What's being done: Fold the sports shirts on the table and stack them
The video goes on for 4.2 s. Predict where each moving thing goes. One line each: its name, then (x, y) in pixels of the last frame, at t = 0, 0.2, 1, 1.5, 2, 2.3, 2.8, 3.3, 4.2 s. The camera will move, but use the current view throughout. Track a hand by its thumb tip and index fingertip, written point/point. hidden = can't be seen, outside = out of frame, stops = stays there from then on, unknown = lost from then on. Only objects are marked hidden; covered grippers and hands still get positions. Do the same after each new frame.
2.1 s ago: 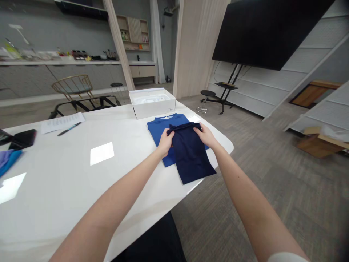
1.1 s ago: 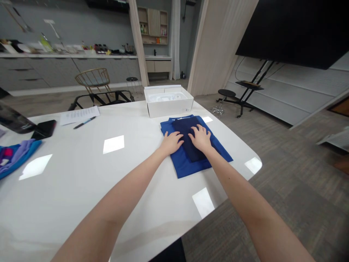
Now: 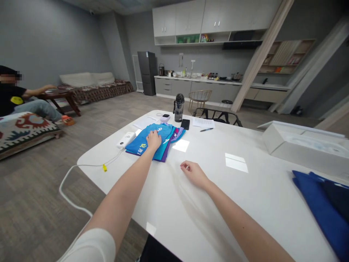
blue Yantai marathon shirt: (148, 141) (148, 140) (184, 142) (237, 188) (233, 198) (233, 192) (230, 196) (221, 191) (217, 188)
left hand: (160, 136)/(159, 133) (158, 134)/(158, 135) (210, 154)/(211, 156) (239, 177)/(237, 179) (234, 165)/(230, 157) (233, 164)/(230, 157) (239, 167)/(238, 168) (197, 149)/(196, 142) unknown
right hand: (183, 167)/(181, 168) (185, 168)/(183, 170) (216, 168)/(213, 169) (246, 186)/(243, 184) (229, 197)/(238, 203) (227, 223)/(236, 225) (248, 178)/(249, 185) (237, 178)/(234, 180) (218, 153)/(222, 153)

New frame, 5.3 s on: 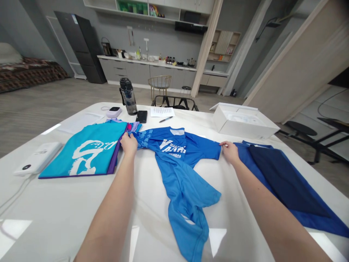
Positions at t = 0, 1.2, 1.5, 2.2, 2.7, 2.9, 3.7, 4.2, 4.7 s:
blue Yantai marathon shirt: (180, 173) (184, 171) (184, 171) (188, 165) (190, 162) (190, 161) (191, 163) (184, 176) (180, 174)
left hand: (132, 135)/(132, 134) (157, 136)/(155, 134) (161, 136)/(158, 131) (164, 129)/(159, 124) (170, 137)/(167, 133) (180, 151)/(182, 145) (195, 195)/(206, 186) (153, 227)/(161, 227) (169, 230)/(169, 215)
right hand: (225, 147)/(220, 145) (214, 140)/(214, 139) (202, 139)/(204, 138) (207, 135)/(211, 134) (204, 141)/(206, 136) (195, 152)/(194, 149) (200, 198)/(200, 194) (200, 220)/(197, 208) (205, 216)/(198, 204)

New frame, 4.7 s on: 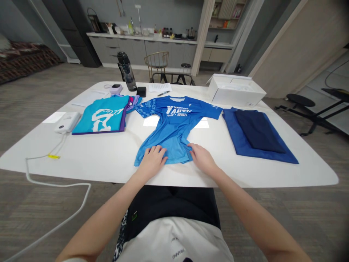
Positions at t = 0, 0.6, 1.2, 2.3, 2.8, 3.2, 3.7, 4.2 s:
blue Yantai marathon shirt: (173, 127) (179, 132) (180, 135) stops
left hand: (166, 157)/(167, 152) (164, 165)/(165, 161) (165, 160)/(165, 152) unknown
right hand: (191, 151)/(187, 147) (214, 162)/(211, 161) (211, 156)/(212, 156) (199, 168)/(198, 155) (186, 148)/(185, 138) (187, 120)/(190, 115) (188, 120)/(192, 115) (194, 115)/(196, 113)

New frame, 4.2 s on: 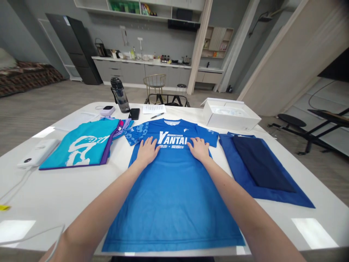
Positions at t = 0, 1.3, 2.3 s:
blue Yantai marathon shirt: (172, 173) (181, 155) (169, 158)
left hand: (160, 146)/(157, 139) (189, 122)/(190, 121) (174, 128)/(173, 126)
right hand: (188, 142)/(191, 139) (214, 130)/(214, 132) (183, 122)/(179, 118)

